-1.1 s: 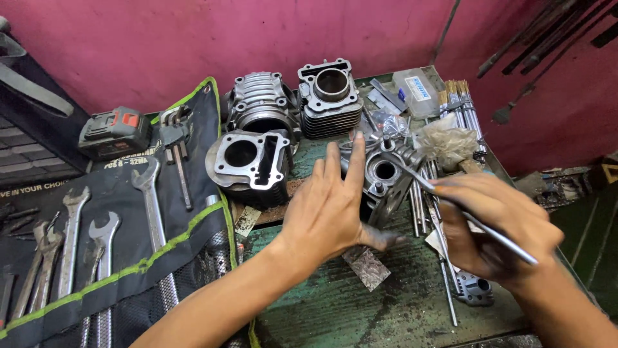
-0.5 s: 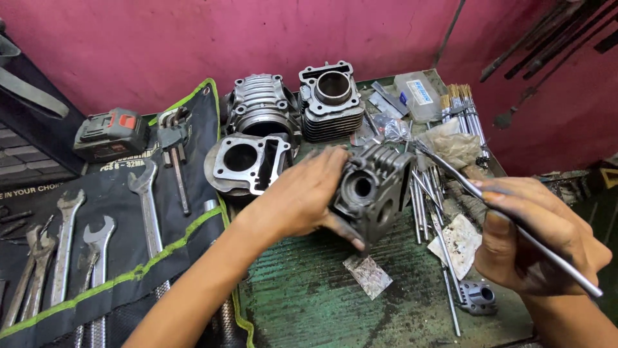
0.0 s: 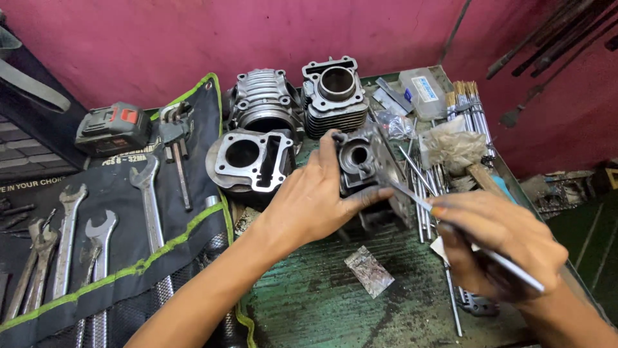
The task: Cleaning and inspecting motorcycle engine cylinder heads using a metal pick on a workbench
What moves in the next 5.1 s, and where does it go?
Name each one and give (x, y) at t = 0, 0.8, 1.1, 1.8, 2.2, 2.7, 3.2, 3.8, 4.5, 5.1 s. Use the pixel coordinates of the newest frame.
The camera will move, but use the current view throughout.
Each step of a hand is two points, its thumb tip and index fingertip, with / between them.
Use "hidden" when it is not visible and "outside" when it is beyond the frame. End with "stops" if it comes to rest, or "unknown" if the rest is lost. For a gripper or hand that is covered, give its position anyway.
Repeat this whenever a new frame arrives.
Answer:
grey metal cylinder head: (370, 181) (380, 178) (383, 175) (387, 172) (388, 173) (389, 174) (389, 174) (388, 173) (373, 163) (374, 166)
long metal pick: (460, 231) (502, 192) (463, 201) (441, 190) (439, 196) (436, 200) (427, 196) (451, 204) (477, 179) (454, 179)
left hand: (387, 195)/(329, 126) (390, 180)/(334, 126) (394, 220)/(347, 127) (392, 228)/(353, 132) (398, 224)/(354, 134) (399, 232)/(358, 135) (398, 232)/(357, 134) (397, 229)/(357, 132) (376, 195)/(333, 126) (381, 205)/(336, 129)
right hand: (449, 229)/(441, 211) (493, 187)/(490, 172) (455, 198)/(451, 185) (436, 201)/(430, 180) (432, 204)/(426, 187) (428, 206)/(424, 193) (426, 202)/(420, 180) (448, 208)/(441, 199) (470, 180)/(460, 167) (448, 188)/(441, 170)

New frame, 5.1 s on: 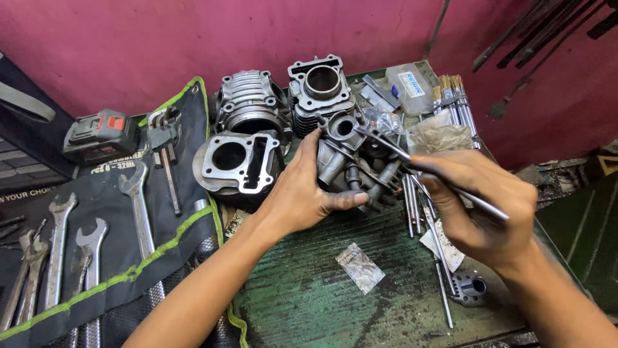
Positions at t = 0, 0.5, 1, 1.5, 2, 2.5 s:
grey metal cylinder head: (357, 162) (369, 168) (367, 170) (365, 168) (368, 171) (357, 162)
long metal pick: (432, 172) (461, 170) (521, 175) (482, 154) (496, 175) (487, 170)
left hand: (364, 200)/(320, 126) (374, 217)/(334, 127) (372, 219)/(330, 128) (365, 213)/(325, 128) (369, 222)/(334, 128) (361, 200)/(321, 124)
right hand: (426, 181)/(418, 163) (452, 167)/(448, 157) (506, 159)/(505, 160) (474, 145)/(467, 136) (485, 161)/(482, 162) (475, 156)/(471, 157)

